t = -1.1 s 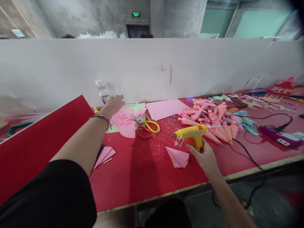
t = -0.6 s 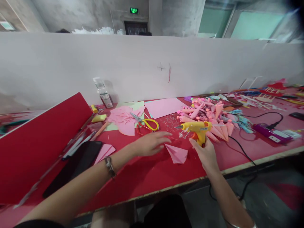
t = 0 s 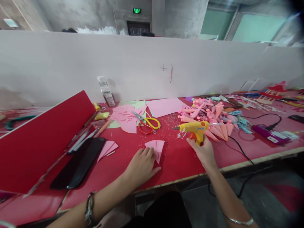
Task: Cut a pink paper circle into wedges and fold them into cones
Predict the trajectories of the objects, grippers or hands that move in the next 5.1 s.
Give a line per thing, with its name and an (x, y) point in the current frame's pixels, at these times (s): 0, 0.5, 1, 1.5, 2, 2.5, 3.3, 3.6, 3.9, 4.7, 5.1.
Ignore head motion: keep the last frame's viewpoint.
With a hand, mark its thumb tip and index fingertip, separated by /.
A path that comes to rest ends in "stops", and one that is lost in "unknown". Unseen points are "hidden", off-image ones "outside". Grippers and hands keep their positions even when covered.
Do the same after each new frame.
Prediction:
yellow hot glue gun: (194, 129) (176, 139) (169, 143) (168, 143) (168, 141) (167, 139) (167, 132) (166, 129) (166, 129) (179, 121) (180, 122)
creased pink paper wedge: (156, 149) (148, 151) (148, 151) (149, 151) (149, 151) (148, 152) (149, 152) (149, 152) (149, 152) (149, 151) (148, 148)
left hand: (160, 167)/(154, 156) (146, 178)/(151, 158) stops
right hand: (188, 138)/(193, 138) (177, 150)/(184, 140) (176, 151)/(178, 140) (176, 149)/(176, 140) (176, 146)/(176, 139) (176, 143)/(176, 135) (174, 137)/(176, 129) (174, 135)/(176, 127) (174, 134)/(175, 127) (185, 129)/(184, 128) (183, 131)/(184, 127)

